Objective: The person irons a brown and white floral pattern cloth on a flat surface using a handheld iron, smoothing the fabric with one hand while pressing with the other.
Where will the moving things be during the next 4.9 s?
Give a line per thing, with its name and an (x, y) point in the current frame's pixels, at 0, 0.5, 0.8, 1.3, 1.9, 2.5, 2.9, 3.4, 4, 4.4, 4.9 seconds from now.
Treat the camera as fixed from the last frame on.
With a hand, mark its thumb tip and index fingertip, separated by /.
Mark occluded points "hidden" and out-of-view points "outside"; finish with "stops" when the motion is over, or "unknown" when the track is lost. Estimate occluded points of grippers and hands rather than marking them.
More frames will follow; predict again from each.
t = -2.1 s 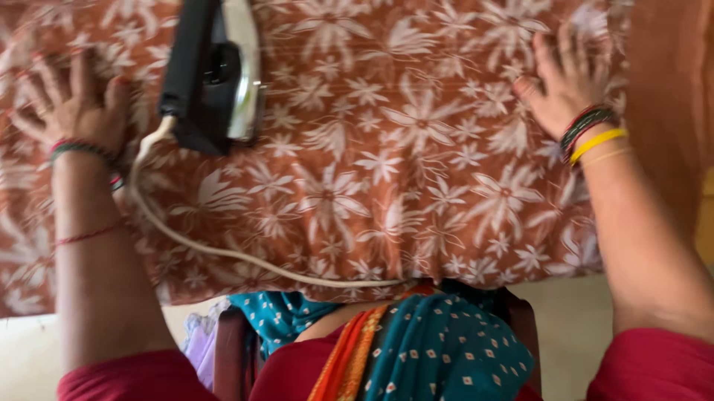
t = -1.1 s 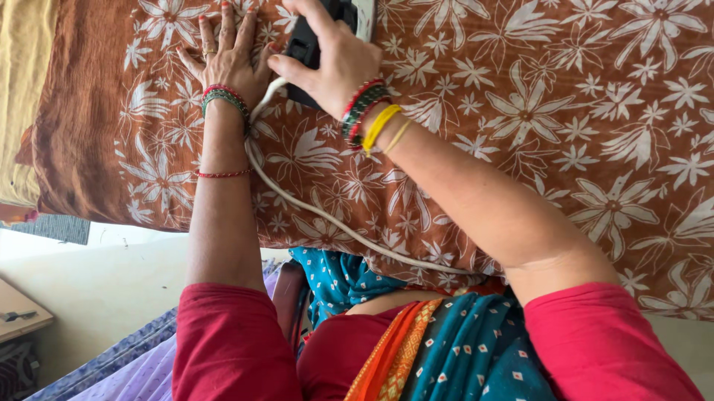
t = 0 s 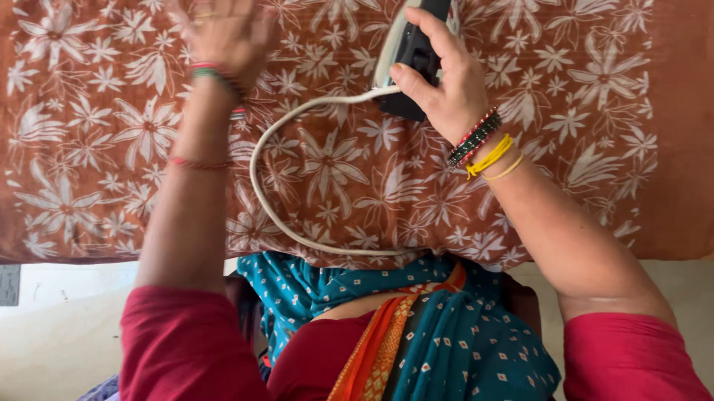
black and chrome clothes iron: (415, 50) (510, 45) (577, 32) (670, 24) (673, 28) (677, 2) outside outside outside (443, 12) (375, 27)
left hand: (267, 17)/outside (342, 51)/outside (338, 49)/outside (328, 45)/outside (502, 122)/(508, 67) (514, 134)/(526, 77) (503, 142)/(517, 85) (493, 131)/(508, 76) (434, 113)/(427, 58) (522, 92)/outside (372, 92)/(328, 2)
right hand: (397, 71)/(414, 13) (512, 63)/(534, 10) (590, 45)/outside (699, 32)/outside outside outside outside outside outside (536, 31)/(526, 17) (549, 17)/(544, 0)

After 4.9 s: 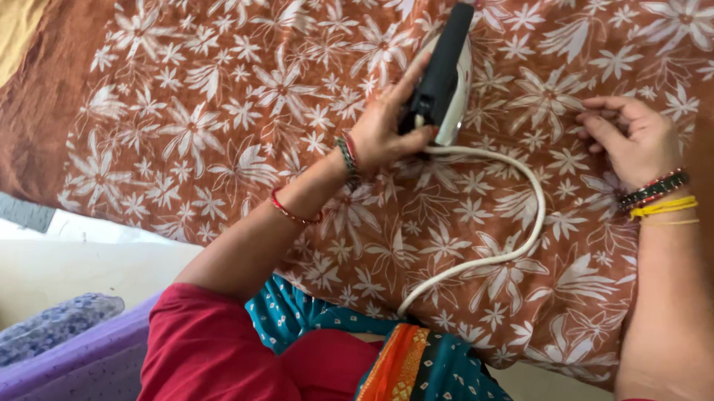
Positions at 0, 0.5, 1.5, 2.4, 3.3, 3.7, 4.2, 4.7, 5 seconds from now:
black and chrome clothes iron: (442, 84) (416, 72) (421, 64) (352, 43) outside outside outside (152, 4) (149, 11)
left hand: (429, 129)/(418, 50) (396, 87)/(397, 43) (315, 61)/(290, 10) (145, 0)/outside outside unknown
right hand: (590, 118)/(588, 105) (565, 115)/(568, 103) (442, 86)/(459, 43) (368, 61)/(381, 17) outside outside outside (191, 1)/outside (287, 135)/(287, 91)

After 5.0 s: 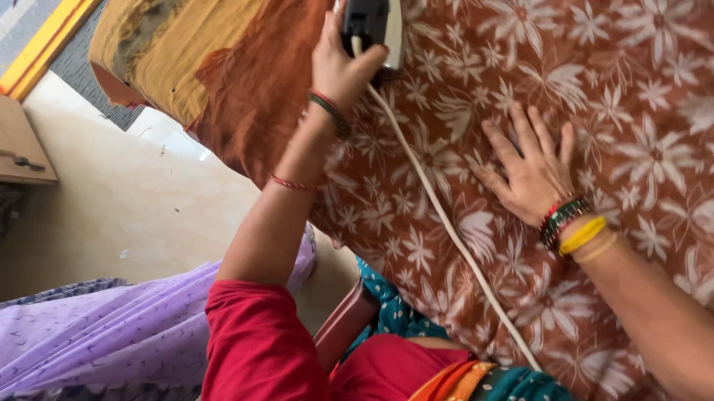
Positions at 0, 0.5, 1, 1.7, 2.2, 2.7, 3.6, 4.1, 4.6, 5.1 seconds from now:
black and chrome clothes iron: (371, 27) (391, 48) (426, 49) (459, 86) (473, 105) (518, 122) (607, 166) (577, 152) (577, 152) (594, 139)
left hand: (383, 45)/(351, 3) (407, 60)/(396, 24) (443, 68)/(432, 48) (466, 100)/(456, 73) (487, 120)/(478, 93) (469, 60)/(466, 47) (453, 75)/(435, 34) (535, 108)/(537, 60) (537, 112)/(545, 61) (534, 109)/(543, 57)
right hand: (479, 173)/(490, 124) (475, 153)/(488, 109) (473, 148)/(508, 107) (463, 231)/(468, 179) (528, 263)/(548, 197) (501, 171)/(538, 104) (704, 233)/outside outside unknown

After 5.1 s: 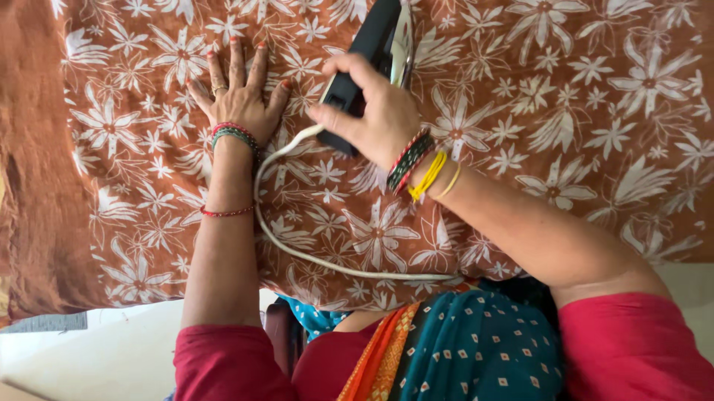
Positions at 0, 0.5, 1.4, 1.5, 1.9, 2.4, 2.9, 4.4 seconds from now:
black and chrome clothes iron: (370, 69) (479, 54) (640, 13) (664, 11) outside outside outside (413, 3)
left hand: (288, 87)/(261, 42) (284, 81)/(258, 40) (274, 86)/(245, 47) (276, 86)/(249, 49) (432, 81)/(417, 37) (534, 143)/(540, 89) (522, 146)/(533, 95) (352, 149)/(322, 107)
right hand: (313, 109)/(331, 66) (479, 77)/(483, 32) (683, 1)/outside outside outside outside outside (407, 16)/outside

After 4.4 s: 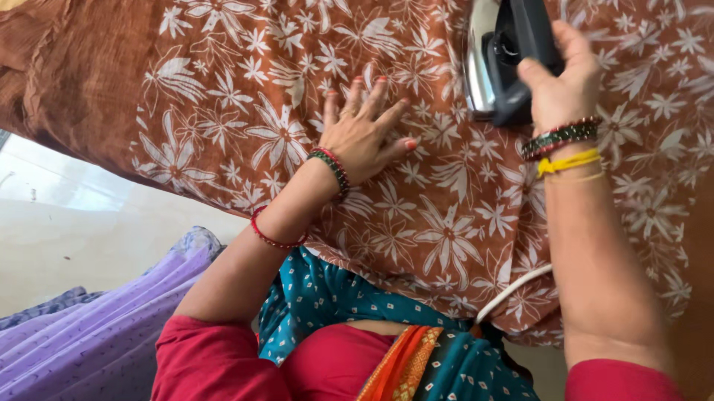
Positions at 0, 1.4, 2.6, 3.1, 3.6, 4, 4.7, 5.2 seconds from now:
black and chrome clothes iron: (509, 56) (353, 20) outside outside outside outside (238, 25) (305, 26)
left hand: (416, 145)/(406, 95) (332, 62)/(300, 18) (203, 5)/outside (206, 8)/outside (210, 17)/outside (183, 16)/outside (201, 15)/outside (281, 41)/(254, 3)
right hand: (523, 61)/(545, 26) (484, 107)/(497, 84) outside outside outside outside (354, 132)/(359, 94) (356, 120)/(365, 79)

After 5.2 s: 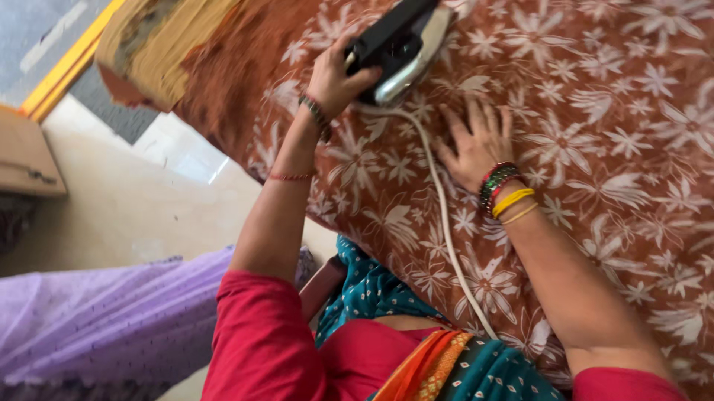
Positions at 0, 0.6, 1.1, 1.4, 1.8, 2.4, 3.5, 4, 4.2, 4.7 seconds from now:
black and chrome clothes iron: (399, 50) (414, 46) (461, 47) (467, 59) (539, 49) (593, 72) (604, 100) (633, 103) (633, 103) (645, 89)
left hand: (375, 63)/(357, 29) (401, 63)/(382, 28) (442, 50)/(428, 19) (412, 31)/(428, 34) (432, 82)/(431, 43) (426, 51)/(425, 22) (540, 105)/(544, 68) (547, 81)/(556, 71) (505, 55)/(507, 19) (502, 60)/(502, 19)
right hand: (436, 139)/(449, 101) (430, 135)/(430, 100) (416, 152)/(398, 131) (421, 143)/(418, 124) (453, 86)/(482, 43) (519, 81)/(552, 45) (567, 165)/(618, 131) (628, 138)/(660, 124) (616, 149)/(642, 121) (570, 78)/(599, 56)

